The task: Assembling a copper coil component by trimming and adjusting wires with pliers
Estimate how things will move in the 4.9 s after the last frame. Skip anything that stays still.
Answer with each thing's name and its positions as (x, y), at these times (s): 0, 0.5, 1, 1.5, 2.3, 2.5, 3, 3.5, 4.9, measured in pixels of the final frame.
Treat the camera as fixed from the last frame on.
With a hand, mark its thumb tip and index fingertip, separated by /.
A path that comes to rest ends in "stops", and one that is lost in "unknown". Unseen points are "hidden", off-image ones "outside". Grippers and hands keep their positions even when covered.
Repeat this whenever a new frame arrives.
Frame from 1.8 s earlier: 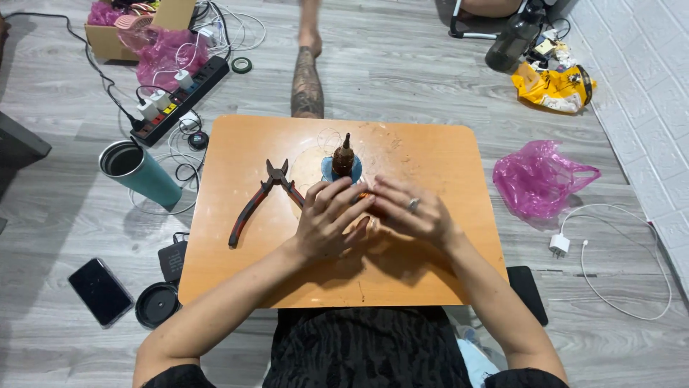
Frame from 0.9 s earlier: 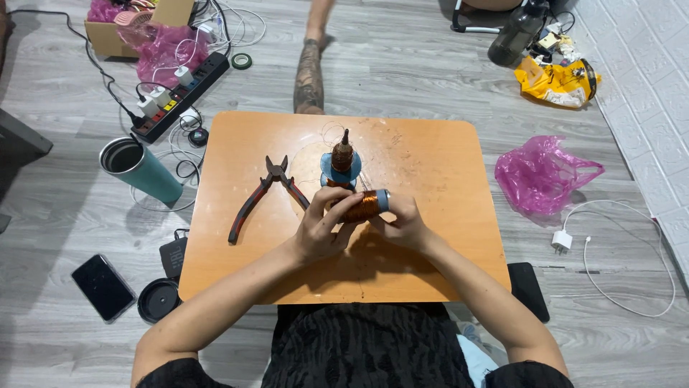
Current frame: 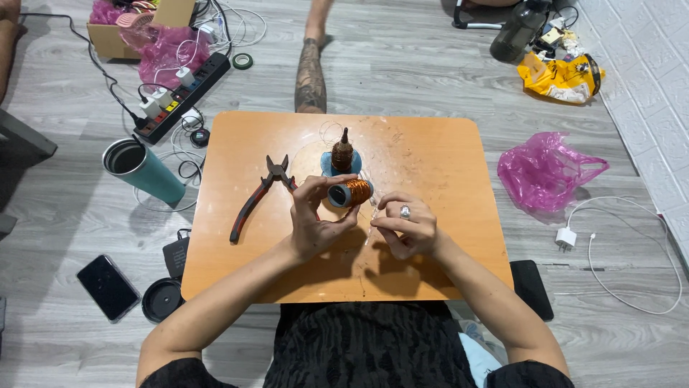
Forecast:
blue-gray tube wound with copper wire: (352, 193) (350, 190) (352, 194) (355, 195) (344, 201) (345, 200) (355, 217) (353, 208) (358, 212)
left hand: (359, 201)/(335, 175) (357, 199)/(337, 182) (361, 201)/(344, 177) (363, 203)/(359, 174) (333, 177)/(349, 182) (337, 183)/(349, 178) (359, 211)/(366, 202) (366, 214)/(366, 191) (366, 220)/(368, 194)
right hand: (381, 223)/(373, 227) (381, 220)/(373, 223) (387, 216)/(378, 218) (393, 196)/(384, 199) (373, 204)/(367, 207) (376, 203)/(370, 205) (376, 193)/(375, 196) (375, 202)/(376, 203) (375, 207)/(377, 208)

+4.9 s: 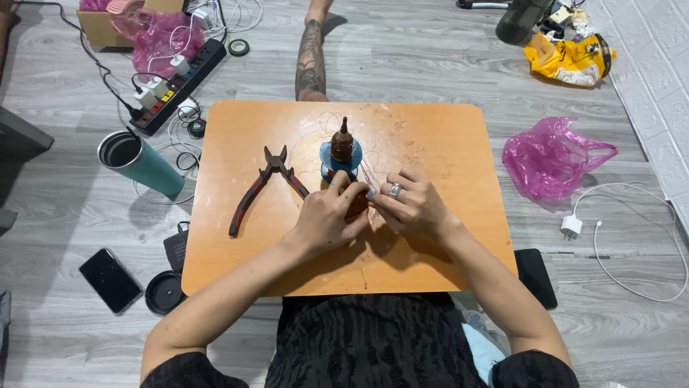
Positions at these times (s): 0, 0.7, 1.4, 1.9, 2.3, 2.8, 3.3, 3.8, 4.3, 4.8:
blue-gray tube wound with copper wire: (356, 204) (339, 190) (352, 208) (346, 193) (349, 197) (348, 196) (354, 201) (340, 189) (359, 200) (347, 190)
left hand: (365, 212)/(366, 186) (353, 192)/(351, 167) (369, 221)/(365, 183) (361, 197)/(360, 175) (368, 211)/(367, 177) (361, 200)/(360, 176) (370, 218)/(362, 182) (357, 191)/(341, 176) (374, 215)/(369, 185) (363, 195)/(347, 180)
right hand: (373, 198)/(376, 199) (368, 209)/(366, 210) (376, 195)/(376, 197) (374, 205)/(372, 205) (374, 195)/(378, 204) (373, 202)/(371, 200) (373, 195)/(370, 196) (373, 204)/(368, 202) (381, 191)/(374, 192) (376, 204)/(373, 204)

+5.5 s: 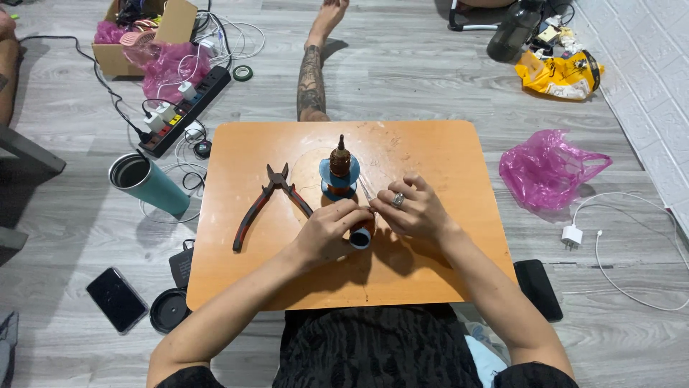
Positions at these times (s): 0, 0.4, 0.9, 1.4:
blue-gray tube wound with copper wire: (358, 224) (350, 214) (343, 207) (346, 202)
left hand: (371, 232)/(370, 215) (358, 213)/(355, 204) (361, 208)/(341, 194) (358, 215)/(344, 191)
right hand: (376, 203)/(377, 203) (371, 206)/(367, 207) (370, 207)/(367, 207) (366, 212)/(362, 208)

